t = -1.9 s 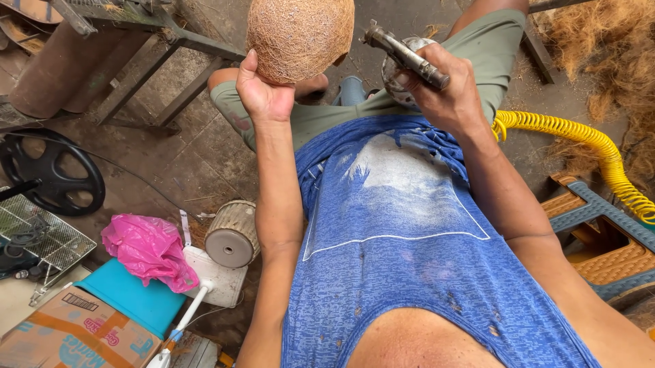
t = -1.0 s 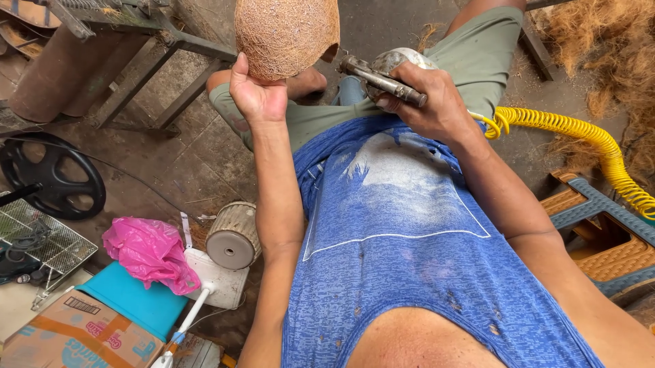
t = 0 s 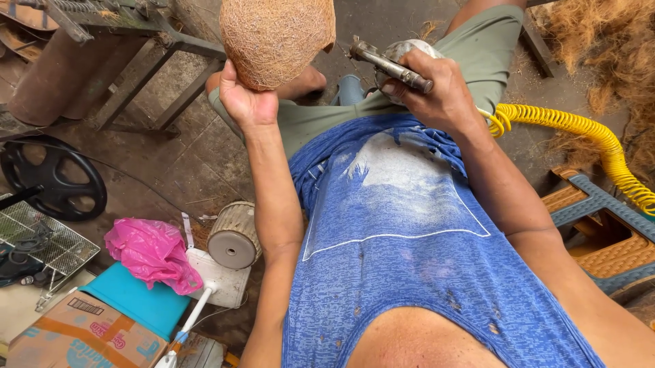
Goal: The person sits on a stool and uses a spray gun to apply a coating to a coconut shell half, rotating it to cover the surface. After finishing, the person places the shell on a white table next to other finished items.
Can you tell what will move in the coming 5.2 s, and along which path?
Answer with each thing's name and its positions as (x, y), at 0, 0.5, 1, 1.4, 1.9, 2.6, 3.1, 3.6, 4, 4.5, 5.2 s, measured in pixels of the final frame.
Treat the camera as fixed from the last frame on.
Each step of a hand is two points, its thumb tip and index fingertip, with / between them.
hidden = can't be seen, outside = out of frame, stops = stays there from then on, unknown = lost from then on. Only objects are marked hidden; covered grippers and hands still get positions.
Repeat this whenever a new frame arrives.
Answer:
brown fibrous coconut shell half: (276, 39) (281, 42) (279, 44) (282, 45) (286, 43) (291, 45) (290, 46) (288, 49) (288, 50) (290, 50) (297, 48)
metal spray gun with canister: (399, 67) (405, 65) (406, 59) (409, 56) (399, 65) (389, 75) (392, 70) (403, 64) (407, 60) (404, 60) (393, 72)
left hand: (231, 63)/(233, 43) (235, 65)/(236, 46) (234, 70)/(234, 51) (235, 71)/(235, 53) (238, 69)/(239, 52) (247, 68)/(250, 47) (249, 70)/(249, 47) (243, 74)/(243, 51) (240, 76)/(240, 57) (244, 75)/(244, 52) (260, 70)/(254, 42)
right hand: (384, 87)/(402, 82) (393, 78)/(411, 77) (401, 66)/(416, 72) (403, 63)/(420, 68) (392, 76)/(406, 77) (382, 87)/(398, 87) (385, 81)/(397, 81) (395, 72)/(413, 77) (400, 63)/(419, 69) (397, 66)/(416, 71) (385, 80)/(401, 82)

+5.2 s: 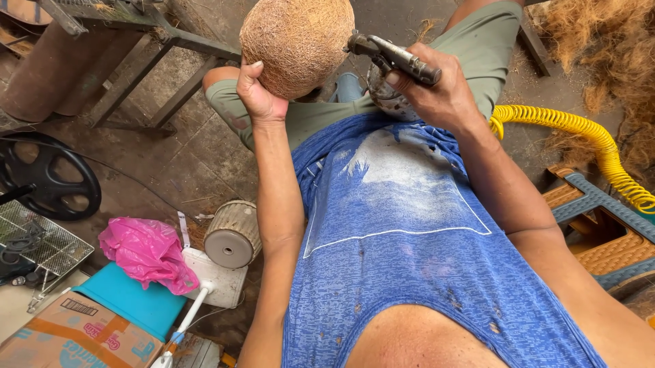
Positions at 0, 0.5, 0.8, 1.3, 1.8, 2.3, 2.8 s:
brown fibrous coconut shell half: (297, 44) (301, 44) (295, 45) (288, 48) (284, 48) (271, 38) (264, 44)
metal spray gun with canister: (395, 67) (391, 72) (396, 65) (403, 59) (409, 53) (440, 46) (430, 56)
left hand: (259, 65)/(253, 37) (267, 66)/(255, 37) (259, 69)/(248, 37) (247, 76)/(238, 42) (239, 76)/(239, 44) (231, 57)/(241, 33) (237, 56)/(242, 39)
right hand: (387, 76)/(402, 78) (383, 79)/(401, 82) (389, 72)/(406, 77) (395, 63)/(412, 70) (405, 56)/(414, 52) (448, 45)/(449, 38) (435, 61)/(434, 48)

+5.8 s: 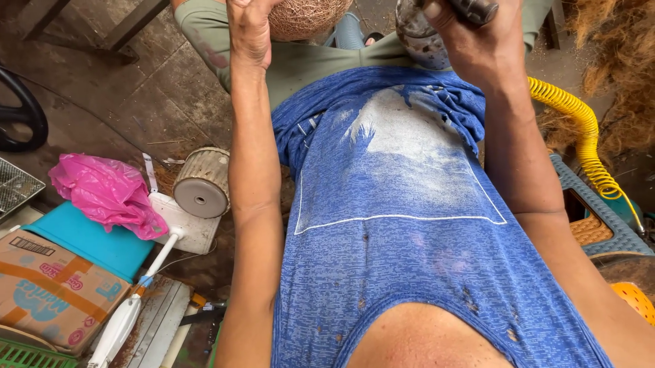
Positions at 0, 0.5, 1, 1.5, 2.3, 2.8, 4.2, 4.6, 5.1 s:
brown fibrous coconut shell half: hidden hidden (309, 5) outside outside outside outside outside outside
metal spray gun with canister: (435, 22) (429, 25) (418, 23) (437, 7) (429, 13) outside (442, 19) outside (449, 13)
right hand: (426, 1)/(440, 5) (413, 19)/(428, 13) (401, 44)/(427, 40) (425, 14)/(443, 20) (405, 39)/(414, 20) outside (430, 36)/(451, 35) (452, 8)/(473, 14) (437, 31)/(444, 17)

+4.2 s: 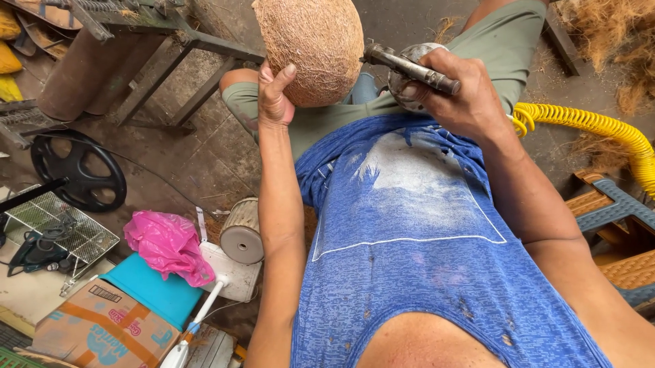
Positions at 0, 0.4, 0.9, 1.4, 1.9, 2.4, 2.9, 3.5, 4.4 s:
brown fibrous coconut shell half: (312, 48) (311, 53) (298, 47) (311, 39) (325, 19) (325, 16) (305, 11) (299, 5) (294, 29)
metal spray gun with canister: (412, 74) (425, 57) (414, 69) (413, 70) (408, 65) (414, 67) (422, 61) (420, 57) (417, 62)
left hand: (293, 68)/(281, 42) (290, 79)/(283, 47) (298, 63)/(281, 32) (292, 36)/(295, 25) (330, 32)/(326, 44) (333, 33)/(328, 33) (298, 30)/(293, 23) (286, 33)/(277, 34) (302, 31)/(274, 23)
right hand: (405, 87)/(423, 84) (418, 65)/(437, 66) (407, 83)/(412, 72) (402, 87)/(405, 73) (394, 83)/(407, 76) (400, 81)/(420, 81) (410, 71)/(420, 69) (413, 69)/(421, 72) (414, 69)/(419, 55)

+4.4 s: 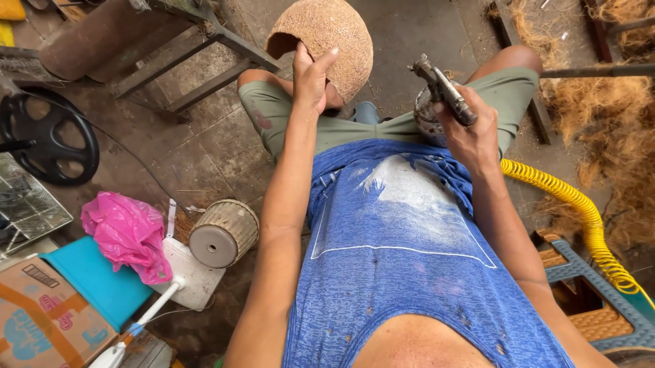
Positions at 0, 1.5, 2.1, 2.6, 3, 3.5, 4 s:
brown fibrous coconut shell half: (327, 47) (457, 53) outside hidden hidden hidden outside
metal spray gun with canister: (438, 98) outside outside outside hidden hidden hidden
left hand: (336, 50)/(308, 37) (429, 35)/(435, 17) outside unknown
right hand: (435, 103)/(440, 93) outside outside outside unknown

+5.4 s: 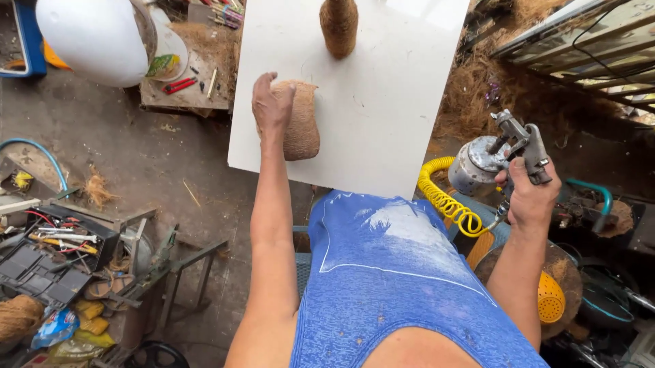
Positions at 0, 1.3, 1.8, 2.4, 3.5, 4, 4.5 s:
metal spray gun with canister: (495, 155) (386, 59) (376, 55) (373, 53) (375, 56) (372, 54) (372, 51)
left hand: (292, 87)/(276, 75) (288, 93)/(282, 86) (285, 95)/(279, 88) (317, 52)/(304, 29) unknown
right hand: (516, 156)/(519, 159) (381, 40)/(401, 40) (367, 32)/(377, 17) (365, 26)/(373, 3) (374, 42)/(386, 44) (368, 40)/(379, 39) (371, 37)/(383, 38)

